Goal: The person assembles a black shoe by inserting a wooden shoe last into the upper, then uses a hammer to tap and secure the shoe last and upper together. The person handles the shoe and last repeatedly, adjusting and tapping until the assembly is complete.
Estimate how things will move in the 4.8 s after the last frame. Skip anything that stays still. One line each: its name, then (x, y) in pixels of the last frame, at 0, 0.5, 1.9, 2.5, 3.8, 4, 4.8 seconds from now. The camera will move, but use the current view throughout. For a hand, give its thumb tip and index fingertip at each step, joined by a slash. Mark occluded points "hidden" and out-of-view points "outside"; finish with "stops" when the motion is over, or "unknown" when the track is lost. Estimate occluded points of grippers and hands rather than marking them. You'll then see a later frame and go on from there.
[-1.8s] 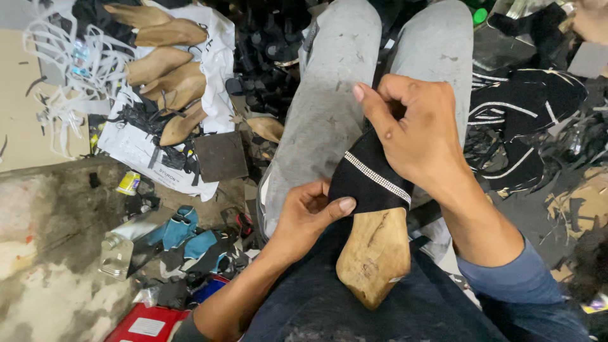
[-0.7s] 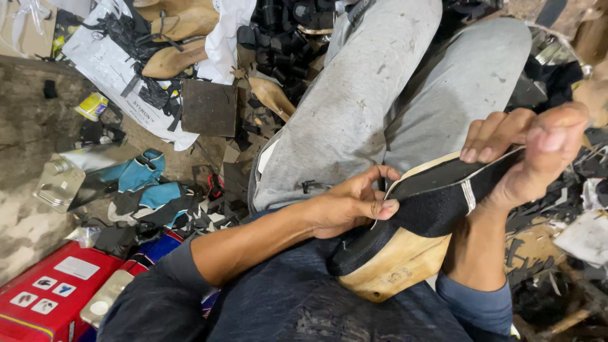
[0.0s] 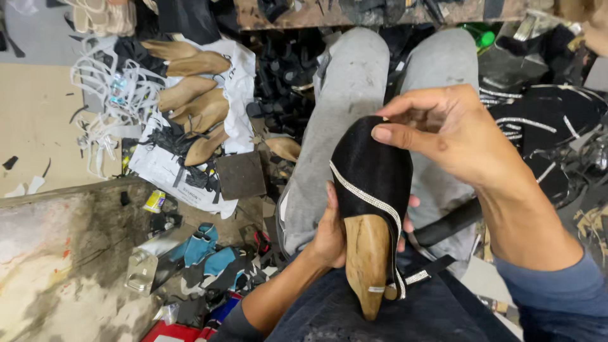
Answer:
black shoe on wooden last: (371, 209) (371, 209) (304, 37) (303, 55) (366, 33) (381, 49) (401, 75)
black metal pincers: (432, 10) (432, 10) outside outside (462, 105) (455, 127) (510, 119)
left hand: (322, 183)/(401, 184) (324, 182)/(400, 189) outside (250, 30)/(251, 25) (371, 14)/outside (387, 36)/outside (426, 85)/(449, 24)
right hand: (379, 134)/(376, 119) (382, 120)/(379, 101) outside outside (479, 266)/(445, 257) (458, 160)/(439, 142) (501, 149)/(492, 137)

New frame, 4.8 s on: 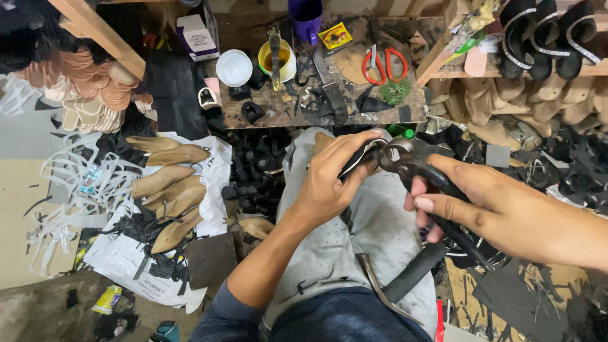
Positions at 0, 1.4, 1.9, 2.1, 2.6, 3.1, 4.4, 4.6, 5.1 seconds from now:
black shoe on wooden last: (353, 160) (303, 111) (322, 124) (341, 131) (353, 138) (353, 131) (290, 113) (296, 116) (335, 145)
black metal pincers: (427, 185) hidden (355, 276) (355, 276) (355, 276) (355, 276) (338, 268) (341, 278) (386, 236)
red-handled scissors: (383, 60) (388, 45) (432, 154) (434, 164) (444, 168) (449, 155) (372, 58) stops
left hand: (371, 166)/(376, 131) (300, 101)/(280, 81) (326, 120)/(286, 88) (352, 130)/(316, 96) (369, 137)/(340, 100) (363, 129)/(330, 92) (280, 87)/(276, 75) (290, 91)/(284, 77) (339, 142)/(329, 112)
right hand: (425, 204)/(419, 197) (383, 52)/(395, 49) (428, 168)/(443, 153) (444, 192)/(458, 157) (457, 192)/(474, 162) (462, 168)/(472, 144) (344, 269)/(348, 257) (342, 295)/(346, 283) (374, 257)/(372, 244)

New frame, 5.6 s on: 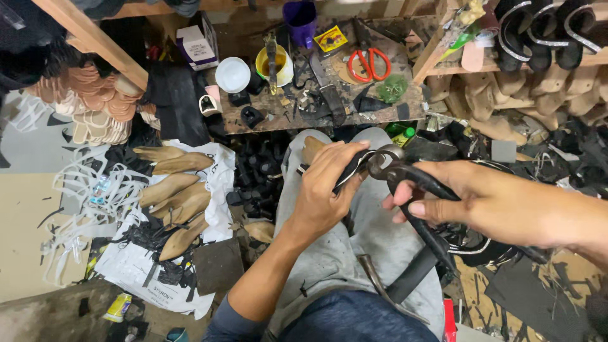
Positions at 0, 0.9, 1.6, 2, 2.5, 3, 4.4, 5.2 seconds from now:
black shoe on wooden last: (347, 166) (328, 138) (331, 142) (328, 134) (329, 161) (332, 143) (347, 203) (359, 174)
black metal pincers: (420, 190) (343, 146) (353, 142) (343, 138) (349, 163) (345, 260) (343, 273) (343, 273)
black-handled hammer: (410, 277) (410, 277) (410, 277) (410, 277) (410, 277) (410, 277) (377, 164) (434, 253)
left hand: (363, 173)/(363, 144) (328, 137)/(328, 102) (334, 141)/(333, 108) (328, 133)/(329, 99) (322, 149)/(347, 120) (328, 119)/(328, 58) (352, 178)/(353, 157) (278, 135)/(315, 99)
right hand: (411, 208)/(395, 204) (336, 168)/(349, 158) (346, 166)/(362, 155) (339, 159)/(348, 144) (348, 185)/(360, 174) (359, 273)/(363, 258) (374, 183)/(378, 167) (380, 250)/(362, 219)

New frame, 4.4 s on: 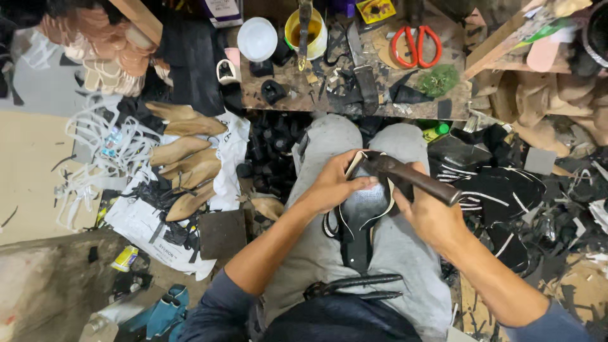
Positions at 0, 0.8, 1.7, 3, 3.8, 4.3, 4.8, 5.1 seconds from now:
black shoe on wooden last: (362, 207) (385, 193) (395, 141) (391, 149) (385, 149) (370, 137) (364, 158) (361, 158)
black metal pincers: (350, 287) (350, 287) (333, 268) (411, 177) (412, 162) (420, 206) (360, 214) (351, 211)
black-handled hammer: (407, 181) (437, 303) stops
left hand: (372, 181)/(377, 157) (299, 142)/(350, 99) (403, 170)/(393, 101) (399, 162)/(411, 131) (394, 165)/(413, 127) (349, 149)/(324, 118) (329, 189)/(332, 166) (329, 188)/(332, 167)
right hand: (397, 193)/(404, 177) (392, 274)/(378, 234) (338, 280)/(339, 260) (402, 189)/(413, 184) (409, 174)/(414, 174) (405, 205)/(400, 210) (350, 231)/(349, 218) (344, 222)/(354, 217)

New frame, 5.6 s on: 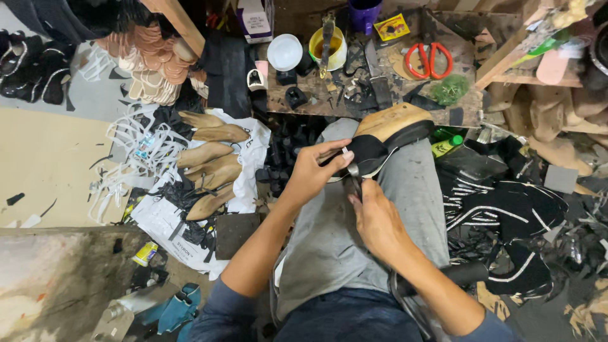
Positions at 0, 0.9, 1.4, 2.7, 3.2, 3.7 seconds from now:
black shoe on wooden last: (378, 143) (383, 142) (392, 165) (330, 155) (326, 156) (346, 156)
black metal pincers: (356, 182) (347, 214) (362, 244) stops
left hand: (346, 160)/(348, 141) (341, 172)/(347, 140) (329, 173)/(330, 141) (309, 145)/(344, 140) (305, 147)/(338, 141) (326, 142)/(356, 142)
right hand: (356, 200)/(367, 192) (352, 222)/(354, 227) (453, 165)/(440, 156) unknown

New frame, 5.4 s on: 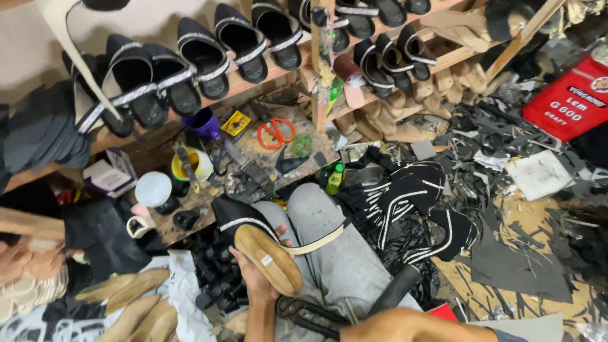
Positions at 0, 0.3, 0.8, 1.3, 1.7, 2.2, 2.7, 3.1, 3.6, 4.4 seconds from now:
black shoe on wooden last: (257, 245) (257, 258) (208, 243) (275, 217) (284, 212) (279, 228) (277, 223) (278, 220) (281, 219) (293, 214)
black metal pincers: (309, 314) (309, 314) (301, 317) (301, 315) (327, 241) (297, 239) (296, 227) (298, 224) (301, 217) hidden
left hand: (228, 248)/(266, 226) (224, 263)/(281, 239) (183, 265)/(207, 227) (291, 224)/(262, 197) (292, 225)/(273, 192) (271, 239)/(273, 214) (281, 237)/(268, 208) (283, 228)/(272, 202) (285, 220)/(276, 198) (298, 209)/(291, 197)

